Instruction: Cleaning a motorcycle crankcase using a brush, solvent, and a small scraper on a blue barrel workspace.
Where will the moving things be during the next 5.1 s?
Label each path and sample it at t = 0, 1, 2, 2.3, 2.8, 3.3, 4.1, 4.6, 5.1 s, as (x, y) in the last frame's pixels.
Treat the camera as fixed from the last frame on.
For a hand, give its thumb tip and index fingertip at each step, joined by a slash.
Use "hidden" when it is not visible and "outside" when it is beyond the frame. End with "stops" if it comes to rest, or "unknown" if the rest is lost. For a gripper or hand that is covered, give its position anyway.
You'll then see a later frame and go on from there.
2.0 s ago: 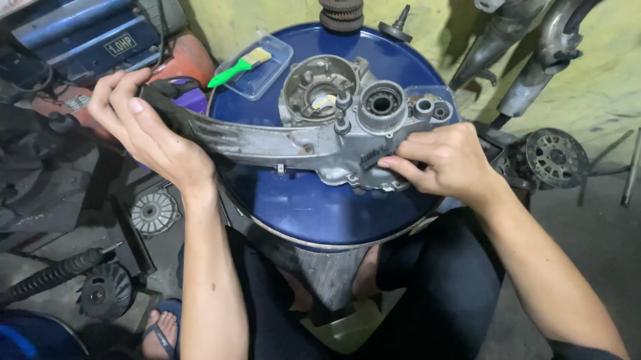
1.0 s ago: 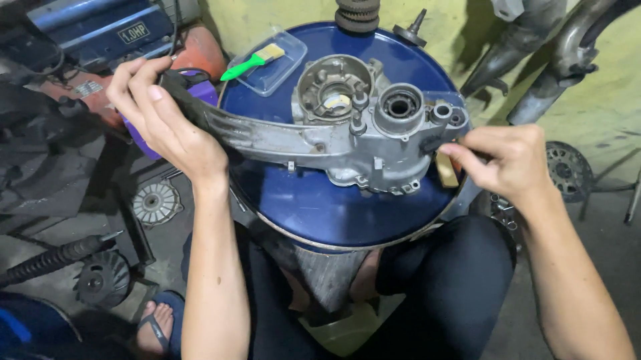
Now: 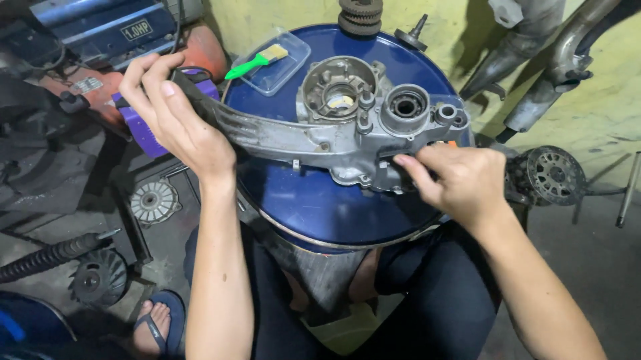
small black scrub brush: (399, 153) (421, 153) (393, 154) (413, 161) (399, 157) (400, 153) (430, 145) (426, 159) (425, 159)
left hand: (161, 87)/(187, 61) (157, 88)/(183, 60) (164, 88)/(187, 60) (164, 85)/(187, 59) (169, 86)/(189, 58) (172, 85)/(189, 57) stops
right hand: (402, 153)/(438, 178) (423, 156)/(456, 189) (381, 154)/(415, 181) (413, 163)/(451, 200) (402, 158)/(431, 190) (401, 154)/(434, 182) (433, 142)/(467, 176) (431, 158)/(453, 190) (428, 161)/(455, 191)

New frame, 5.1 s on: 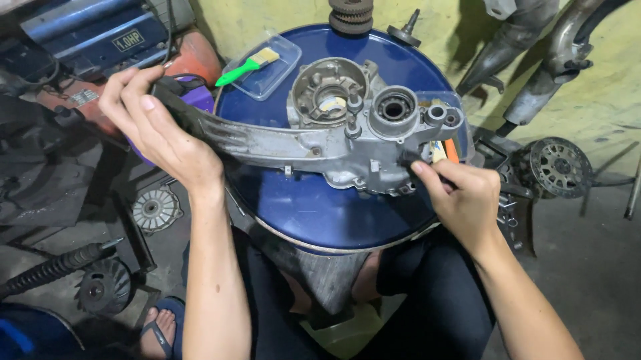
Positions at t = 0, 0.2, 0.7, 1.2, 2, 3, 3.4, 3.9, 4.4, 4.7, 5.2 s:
small black scrub brush: (415, 161) (415, 164) (414, 165) (420, 148) (425, 157) (425, 139) (422, 160) (427, 141) stops
right hand: (418, 163)/(447, 193) (419, 164)/(447, 196) (421, 167)/(447, 200) (422, 148)/(420, 184) (426, 161)/(426, 197) (428, 141)/(422, 177) (425, 163)/(422, 198) (431, 143)/(421, 180) (430, 142)/(426, 179) (432, 147)/(430, 184) (429, 145)/(424, 183)

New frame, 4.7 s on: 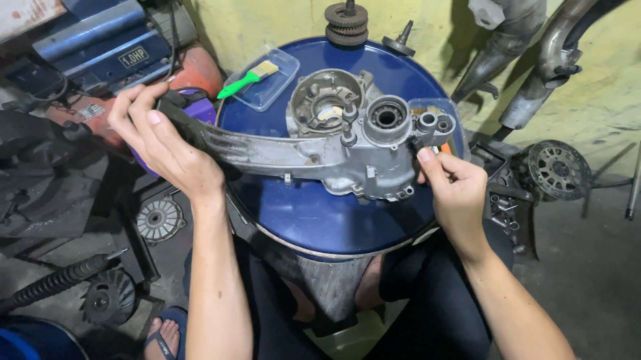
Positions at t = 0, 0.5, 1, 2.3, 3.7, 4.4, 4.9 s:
small black scrub brush: (421, 148) (418, 147) (422, 157) (414, 164) (401, 146) (405, 141) (399, 145)
right hand: (423, 152)/(423, 188) (421, 150)/(418, 187) (424, 159)/(423, 194) (417, 168)/(419, 200) (400, 150)/(417, 167) (403, 151)/(418, 141) (401, 150)/(415, 133)

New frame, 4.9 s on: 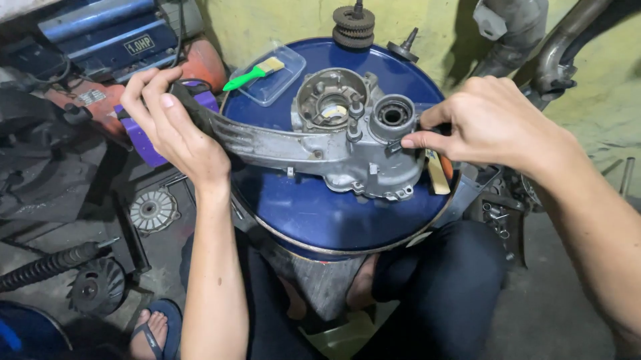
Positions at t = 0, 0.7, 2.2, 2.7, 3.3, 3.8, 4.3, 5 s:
small black scrub brush: (405, 142) (408, 137) (427, 132) (451, 114) (406, 177) (414, 180) (419, 163) (411, 183)
right hand: (408, 146)/(420, 131) (409, 140)/(425, 130) (430, 135)/(453, 114) (460, 122)/(465, 115) (409, 186)/(411, 187) (414, 186)/(420, 190) (421, 169)/(426, 173) (413, 190)/(420, 191)

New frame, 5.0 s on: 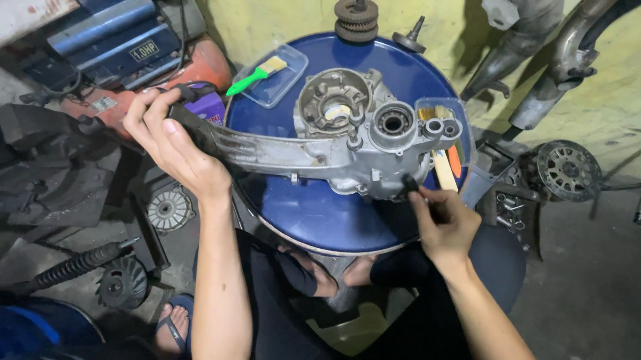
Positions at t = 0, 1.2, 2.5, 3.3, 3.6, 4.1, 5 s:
small black scrub brush: (414, 188) (411, 180) (417, 178) (420, 163) (417, 174) (414, 175) (421, 169)
left hand: (162, 126)/(179, 94) (176, 113)/(178, 93) (185, 109)/(181, 95) (190, 106)/(182, 91) stops
right hand: (415, 195)/(423, 196) (421, 191)/(421, 181) (425, 204)/(422, 183) (423, 191)/(423, 170) (420, 203)/(421, 180) (417, 204)/(418, 182) (426, 194)/(424, 175)

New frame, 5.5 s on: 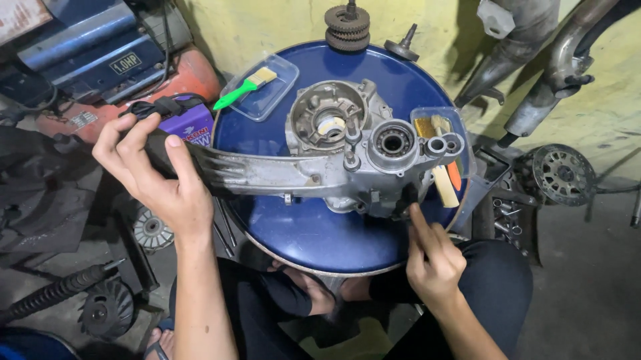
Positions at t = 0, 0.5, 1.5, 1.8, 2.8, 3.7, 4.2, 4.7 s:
small black scrub brush: (412, 201) (442, 182) (450, 154) (447, 166) (451, 167) (454, 158) (451, 165) (450, 166)
right hand: (417, 228)/(417, 209) (438, 207)/(448, 181) (455, 178)/(462, 152) (446, 199)/(456, 169) (461, 199)/(466, 166) (463, 186)/(466, 155) (460, 197)/(464, 164) (463, 195)/(465, 164)

